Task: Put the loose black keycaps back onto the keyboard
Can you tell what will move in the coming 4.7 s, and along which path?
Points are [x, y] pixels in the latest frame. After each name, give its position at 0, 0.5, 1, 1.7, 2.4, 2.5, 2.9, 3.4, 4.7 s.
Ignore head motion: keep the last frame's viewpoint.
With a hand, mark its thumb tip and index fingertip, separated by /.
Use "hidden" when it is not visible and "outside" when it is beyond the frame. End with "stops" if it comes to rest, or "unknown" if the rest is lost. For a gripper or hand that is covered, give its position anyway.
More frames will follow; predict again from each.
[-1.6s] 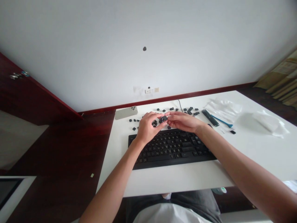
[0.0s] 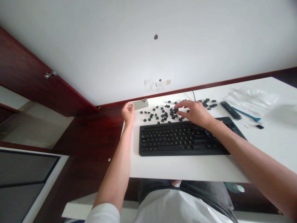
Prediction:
black keycap: hidden [195, 112] [197, 120] [189, 121] [201, 129] [200, 130] [204, 130] [201, 133] [200, 133]
right hand: [179, 112]/[175, 109] [198, 115]/[193, 113] [199, 124]/[196, 125] [192, 123]/[189, 122] [202, 127]/[203, 130] [201, 129]/[202, 132] [206, 130]/[204, 130] [203, 132]/[200, 135] [202, 133]/[199, 135]

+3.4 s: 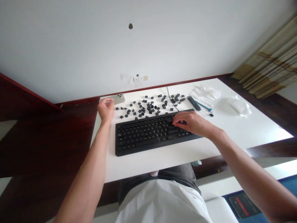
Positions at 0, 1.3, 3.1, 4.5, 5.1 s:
black keycap: [174, 125] [172, 125] hidden [165, 134] [164, 139]

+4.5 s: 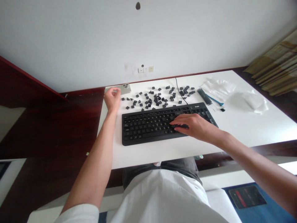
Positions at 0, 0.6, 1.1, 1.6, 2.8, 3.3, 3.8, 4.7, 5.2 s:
black keycap: [172, 126] [172, 131] [171, 132] [171, 133] hidden hidden hidden hidden hidden
black keycap: hidden hidden hidden hidden hidden hidden hidden [176, 94] [175, 100]
right hand: [176, 127]/[170, 125] [177, 132]/[170, 130] [175, 133]/[171, 136] [177, 134]/[171, 137] [182, 85]/[177, 86] [175, 92]/[168, 92] [176, 91]/[169, 90] [178, 94]/[176, 93] [179, 102]/[173, 103]

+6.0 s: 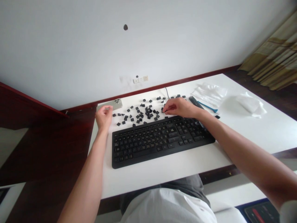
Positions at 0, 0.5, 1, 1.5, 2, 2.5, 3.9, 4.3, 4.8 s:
black keycap: [164, 111] [165, 109] [170, 121] [174, 131] [173, 130] stops
right hand: [166, 113]/[164, 113] [168, 111]/[165, 109] [171, 122]/[169, 120] [177, 131]/[174, 133] [176, 132]/[172, 134] [178, 130]/[173, 127] [176, 131]/[172, 133] [180, 128]/[175, 127] [208, 117]/[207, 114]

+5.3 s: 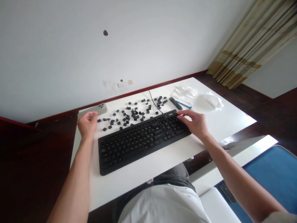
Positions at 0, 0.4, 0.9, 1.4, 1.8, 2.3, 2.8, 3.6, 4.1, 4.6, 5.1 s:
right hand: [177, 117]/[176, 114] [161, 128]/[157, 128] [160, 127]/[156, 129] [160, 128]/[155, 130] [161, 129]/[155, 131] [160, 132]/[158, 132] [172, 102]/[167, 103] [168, 93]/[163, 94] [166, 94]/[161, 96] [168, 94]/[164, 95] [156, 97]/[153, 98]

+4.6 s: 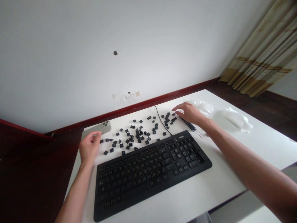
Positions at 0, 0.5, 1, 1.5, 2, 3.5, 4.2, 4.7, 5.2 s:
black keycap: hidden hidden hidden [147, 119] [147, 121] [187, 150] [190, 150] [193, 152] [192, 152]
right hand: [177, 111]/[172, 111] [163, 115]/[160, 116] [146, 119]/[144, 118] [147, 118]/[145, 119] [147, 119]/[145, 121] [188, 150]/[188, 149] [192, 149]/[189, 151] [195, 154]/[192, 152] [196, 154]/[190, 153]

